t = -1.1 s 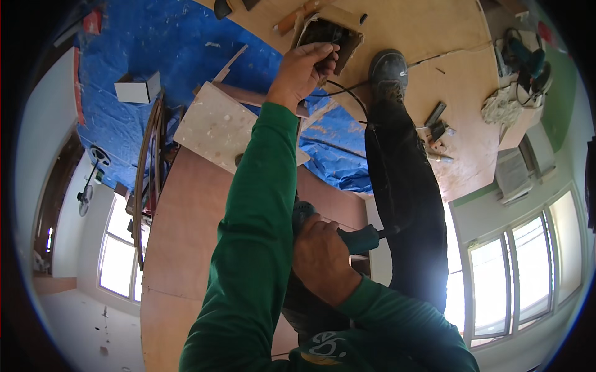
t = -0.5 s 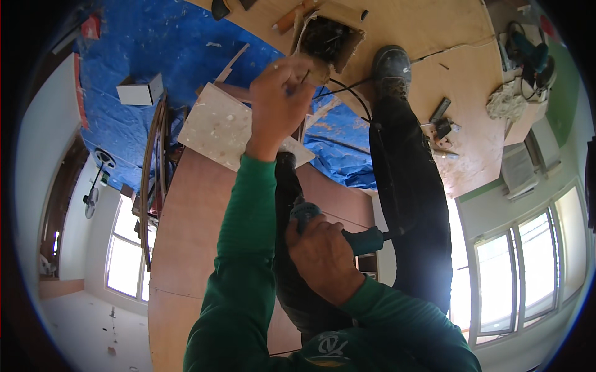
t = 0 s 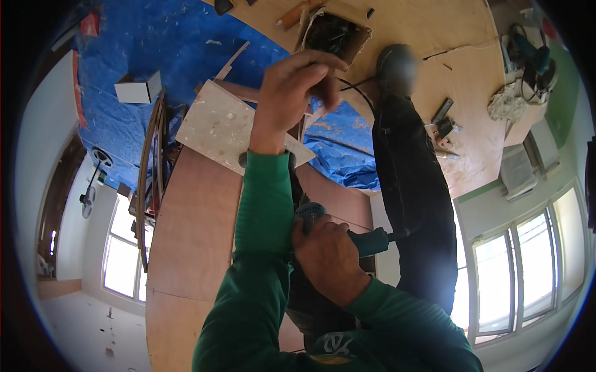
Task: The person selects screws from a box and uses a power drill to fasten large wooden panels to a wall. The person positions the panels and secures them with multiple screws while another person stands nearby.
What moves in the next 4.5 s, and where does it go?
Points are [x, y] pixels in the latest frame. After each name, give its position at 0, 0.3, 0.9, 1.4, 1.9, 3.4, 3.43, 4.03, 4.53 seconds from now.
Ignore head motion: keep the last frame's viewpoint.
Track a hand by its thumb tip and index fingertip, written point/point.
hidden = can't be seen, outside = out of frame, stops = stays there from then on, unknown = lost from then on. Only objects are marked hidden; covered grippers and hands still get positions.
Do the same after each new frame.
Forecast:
teal corded power drill: [328, 231] [333, 231] [335, 231] [330, 226] [328, 224] [226, 292] [224, 291] [187, 307] [199, 350]
small bunch of dark screws: [317, 67] [320, 62] [327, 54] [251, 120] [275, 115] hidden hidden [231, 298] hidden
left hand: [322, 66]/[340, 70] [336, 36]/[329, 34] [336, 53]/[334, 56] [260, 117]/[271, 103] [269, 118]/[278, 110] [249, 282]/[250, 274] [250, 284]/[250, 275] [225, 296]/[222, 295] [221, 316]/[220, 308]
right hand: [313, 242]/[307, 220] [314, 244]/[311, 223] [319, 243]/[315, 224] [319, 238]/[314, 218] [318, 238]/[312, 217] [242, 307]/[210, 291] [241, 307]/[210, 291] [200, 321]/[175, 303] [203, 358]/[190, 348]

